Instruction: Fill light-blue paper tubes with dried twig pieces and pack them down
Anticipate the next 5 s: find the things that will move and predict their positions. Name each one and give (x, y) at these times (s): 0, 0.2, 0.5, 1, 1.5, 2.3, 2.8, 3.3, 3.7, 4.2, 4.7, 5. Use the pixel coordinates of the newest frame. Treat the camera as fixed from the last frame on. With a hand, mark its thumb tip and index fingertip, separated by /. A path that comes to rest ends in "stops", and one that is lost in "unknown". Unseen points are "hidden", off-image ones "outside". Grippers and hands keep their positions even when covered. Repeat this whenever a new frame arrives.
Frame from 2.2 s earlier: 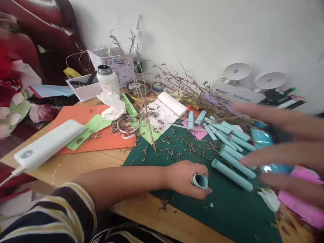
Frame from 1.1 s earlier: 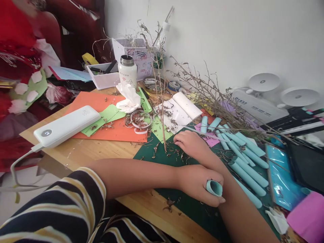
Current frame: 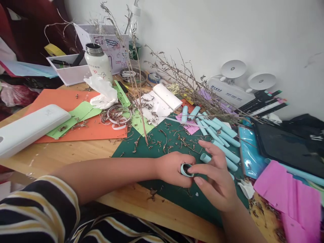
light-blue paper tube: (186, 169) (187, 170) (188, 172) (188, 170) (188, 171) (189, 171) (187, 172) (187, 172) (185, 169) (187, 170) (188, 175) (187, 181)
left hand: (190, 182)/(186, 174) (192, 182)/(189, 175) (192, 185)/(190, 176) (194, 185)/(192, 177) (192, 183)/(191, 176) (193, 185)/(188, 176) (194, 186)/(188, 178) (193, 186)/(188, 177) (193, 184)/(187, 175) (192, 184)/(186, 175) (192, 190)/(189, 182) (192, 194)/(187, 185)
right hand: (200, 174)/(191, 171) (200, 182)/(192, 171) (185, 186)/(186, 175) (190, 185)/(181, 174) (190, 192)/(186, 176) unknown

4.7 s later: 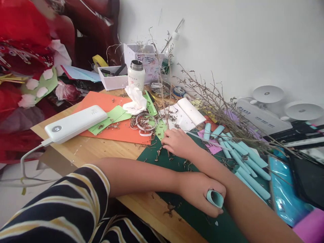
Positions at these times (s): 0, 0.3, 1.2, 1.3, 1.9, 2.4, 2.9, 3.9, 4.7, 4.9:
light-blue paper tube: (214, 198) (213, 204) (211, 226) (209, 221) (209, 183) (208, 179) (208, 182) (209, 182) (208, 183) (211, 182)
thin dried twig piece: hidden hidden hidden hidden (222, 172) (222, 181) (222, 191) (224, 198) (227, 194) (229, 190)
left hand: (219, 216)/(215, 206) (218, 221)/(213, 209) (211, 242)/(208, 227) (211, 239)/(208, 225) (217, 197)/(213, 188) (222, 194)/(227, 178) (224, 196)/(213, 190) (222, 196)/(214, 192) (225, 193)/(213, 189) (226, 186)/(213, 182)
right hand: (164, 146)/(164, 146) (168, 143)/(166, 146) (157, 158)/(163, 152) (157, 156)/(162, 155) (225, 168)/(223, 170) (229, 186)/(224, 184) (220, 192)/(222, 194) (222, 201)/(232, 208) (228, 198)/(234, 209) (229, 197)/(239, 210)

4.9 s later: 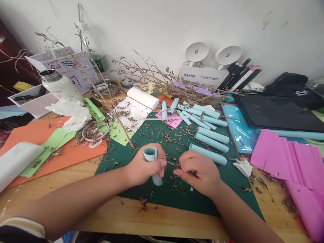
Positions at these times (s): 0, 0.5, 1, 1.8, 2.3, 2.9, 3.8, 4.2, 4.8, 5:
light-blue paper tube: (153, 165) (150, 157) (152, 159) (139, 136) (144, 141) (158, 162) (164, 170) (157, 166) (173, 178) (172, 178)
left hand: (166, 162)/(157, 163) (163, 155)/(155, 159) (167, 159)/(159, 161) (151, 123)/(148, 125) (160, 137)/(159, 133) (172, 172)/(166, 166) (173, 183)/(169, 177) (163, 162)/(162, 161) (182, 189)/(177, 183) (183, 192)/(177, 183)
right hand: (176, 169)/(185, 176) (177, 166)/(176, 158) (169, 164)/(166, 154) (180, 149)/(173, 153) (189, 147)/(186, 154) (184, 159)/(179, 156) (180, 171)/(180, 176) (182, 161)/(178, 163) (180, 175)/(179, 179) (177, 202)/(173, 185)

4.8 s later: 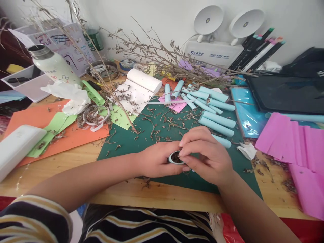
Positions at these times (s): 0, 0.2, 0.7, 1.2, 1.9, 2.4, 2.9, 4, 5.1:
light-blue paper tube: (176, 158) (176, 158) (158, 136) (153, 136) (148, 128) (157, 139) (156, 140) (174, 173) (176, 166)
left hand: (186, 168)/(180, 162) (186, 170)/(180, 163) (155, 108)/(158, 121) (141, 108)/(149, 120) (131, 100)/(141, 113) (148, 111)/(155, 125) (149, 113)/(155, 128) (183, 182)/(178, 178) (182, 182)/(183, 179)
right hand: (184, 154)/(183, 157) (181, 178)/(176, 164) (178, 157)/(175, 127) (171, 152)/(168, 148) (167, 148)/(170, 144) (165, 158)/(174, 149) (169, 148)/(175, 153) (180, 143)/(180, 145) (177, 184)/(172, 172)

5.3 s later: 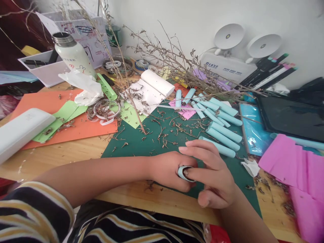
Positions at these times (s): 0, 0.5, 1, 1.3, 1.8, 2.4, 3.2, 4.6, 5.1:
light-blue paper tube: (184, 173) (185, 169) (184, 168) (185, 168) (188, 173) (192, 176) (189, 172) (186, 172) (186, 172)
left hand: (190, 187)/(191, 184) (189, 184)/(189, 178) (188, 183)/(189, 177) (186, 182)/(188, 178) (191, 191)/(196, 185) (190, 191)/(192, 184) (189, 188)/(190, 181) stops
right hand: (202, 203)/(185, 178) (204, 196)/(182, 175) (193, 167)/(187, 174) (189, 167)/(191, 167) (191, 180)/(188, 179) (197, 182)/(190, 183) (174, 125)/(175, 125) (189, 191)/(185, 177) (195, 190)/(185, 175)

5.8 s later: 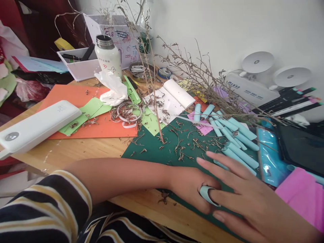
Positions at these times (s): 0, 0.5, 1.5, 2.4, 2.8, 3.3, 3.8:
right hand: (223, 210)/(214, 199) (268, 161)/(250, 154) (203, 132)/(200, 131) (203, 133)/(200, 131) (210, 134)/(207, 134) (224, 198)/(215, 198) (227, 223)/(211, 192)

